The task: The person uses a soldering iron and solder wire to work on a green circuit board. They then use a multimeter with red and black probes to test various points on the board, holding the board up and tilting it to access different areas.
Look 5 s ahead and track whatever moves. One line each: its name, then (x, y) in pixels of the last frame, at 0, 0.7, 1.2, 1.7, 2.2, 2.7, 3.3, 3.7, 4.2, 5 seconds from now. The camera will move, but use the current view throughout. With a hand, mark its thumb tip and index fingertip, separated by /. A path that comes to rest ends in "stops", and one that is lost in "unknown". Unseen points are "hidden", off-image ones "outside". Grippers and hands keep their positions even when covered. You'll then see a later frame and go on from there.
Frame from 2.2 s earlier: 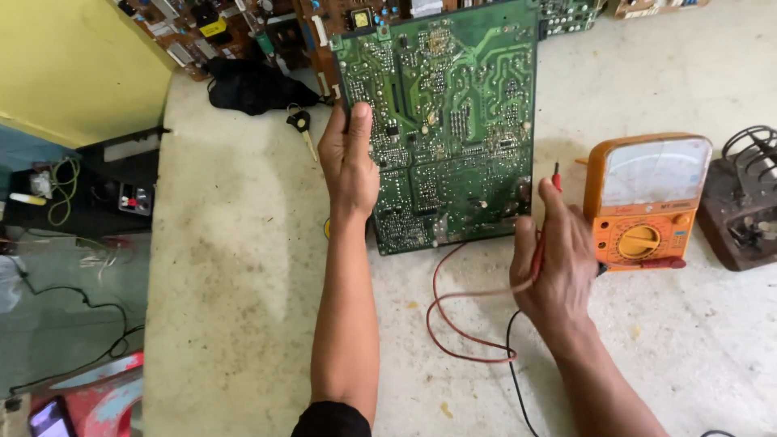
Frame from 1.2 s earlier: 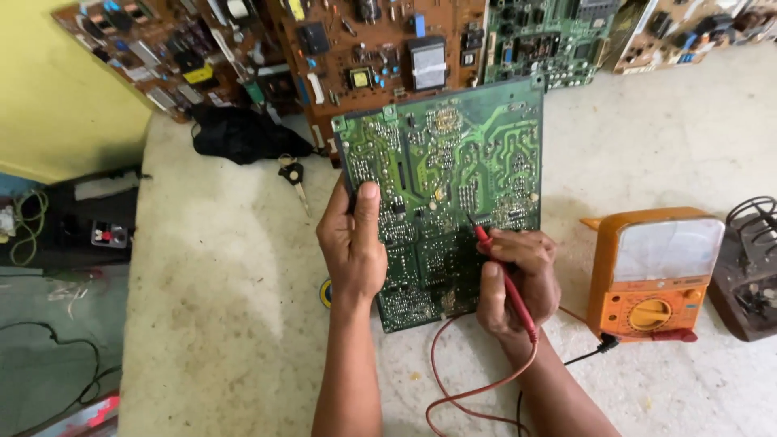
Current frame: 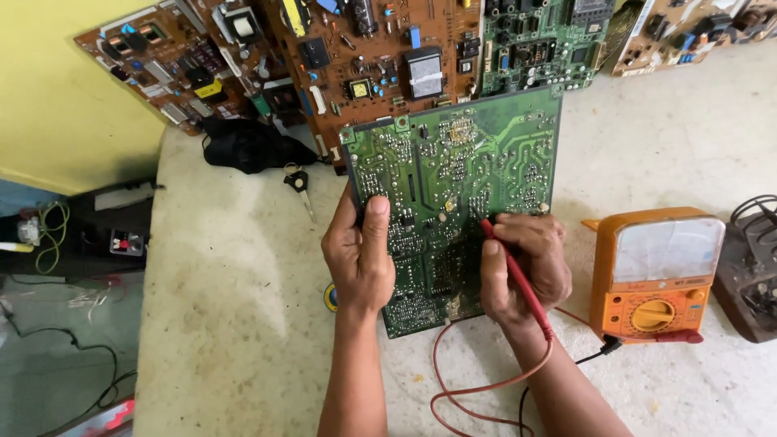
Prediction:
red multimeter probe: (517, 277) (516, 277) (515, 274) (517, 278) (525, 288) (529, 283) (599, 282) (504, 306) (481, 300) (480, 300)
right hand: (488, 238)/(494, 235) (486, 237)/(495, 232) (486, 234)/(494, 229) (484, 237)/(492, 231) (488, 249)/(497, 244) (495, 242)/(502, 237) (581, 246)/(595, 238) (473, 268)/(481, 262) (444, 263)/(452, 250) (444, 262)/(449, 253)

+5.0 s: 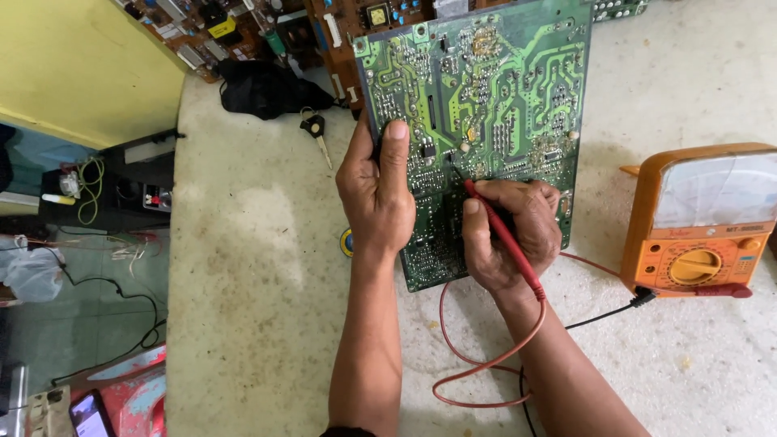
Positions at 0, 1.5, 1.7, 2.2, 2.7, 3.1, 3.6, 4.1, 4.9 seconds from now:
red multimeter probe: (506, 238) (508, 254) (511, 248) (511, 249) (510, 244) (510, 244) (515, 248) (509, 246) (509, 246)
right hand: (468, 197)/(474, 188) (460, 202)/(475, 205) (463, 195)/(478, 197) stops

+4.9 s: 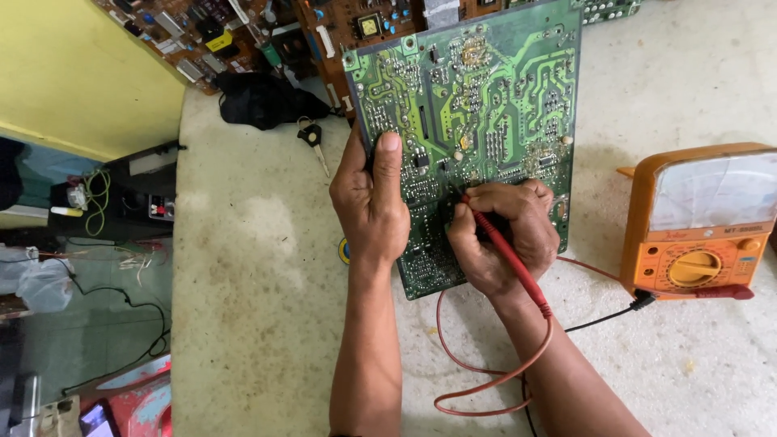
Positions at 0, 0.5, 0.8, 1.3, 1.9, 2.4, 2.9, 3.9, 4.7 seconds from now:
left hand: (388, 136)/(375, 93) (387, 138)/(382, 97) stops
right hand: (457, 201)/(469, 204) (464, 212)/(477, 220) (461, 211)/(474, 217) (462, 208)/(472, 213) (467, 202)/(475, 208) (465, 202)/(475, 209) (452, 214)/(464, 219) (452, 211)/(464, 215) (454, 208)/(465, 210)

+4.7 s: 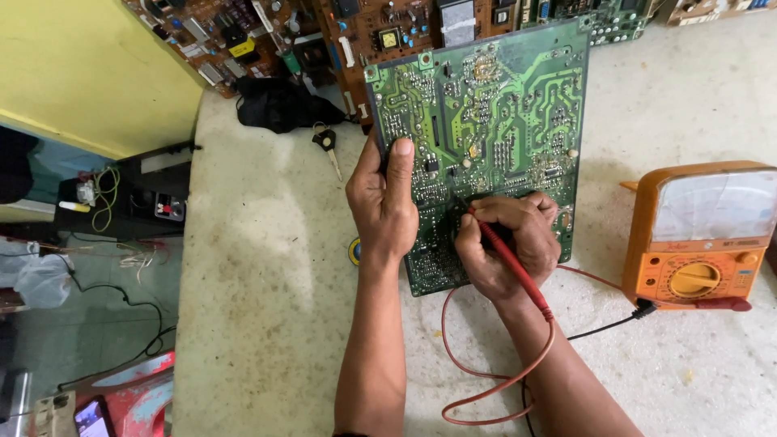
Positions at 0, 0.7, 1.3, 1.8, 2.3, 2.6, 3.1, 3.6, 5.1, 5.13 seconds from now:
red multimeter probe: (511, 261) (515, 263) (515, 263) (521, 276) (520, 270) (520, 268) (523, 269) (526, 273) (555, 277) (560, 278)
right hand: (463, 212)/(474, 215) (464, 214)/(475, 218) (463, 215)/(474, 218) (467, 227)/(478, 234) (465, 224)/(476, 227) (466, 222)/(477, 226) (469, 224)/(478, 227) (470, 226)/(481, 235) (501, 227)/(514, 230) (508, 228)/(520, 230)

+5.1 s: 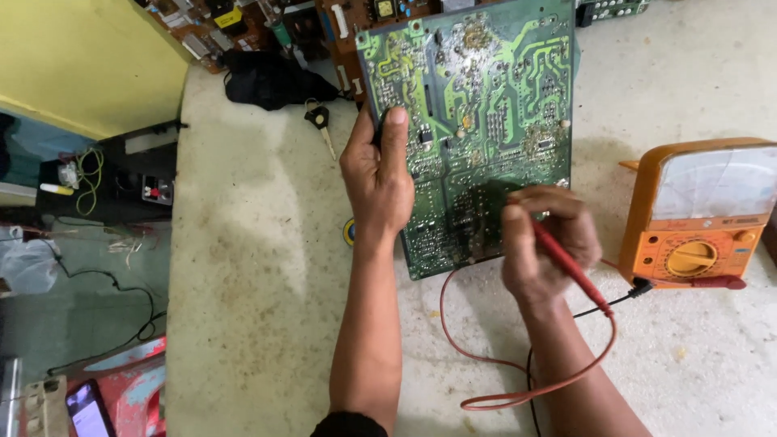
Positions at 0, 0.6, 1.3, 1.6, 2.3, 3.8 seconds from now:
red multimeter probe: (560, 255) (525, 264) (524, 260) (527, 262) (528, 264) (579, 261)
right hand: (508, 204)/(521, 206) (479, 219)/(491, 226) (479, 217)/(492, 221) (479, 220)/(491, 226) (479, 223)/(491, 229) (542, 216)/(554, 220)

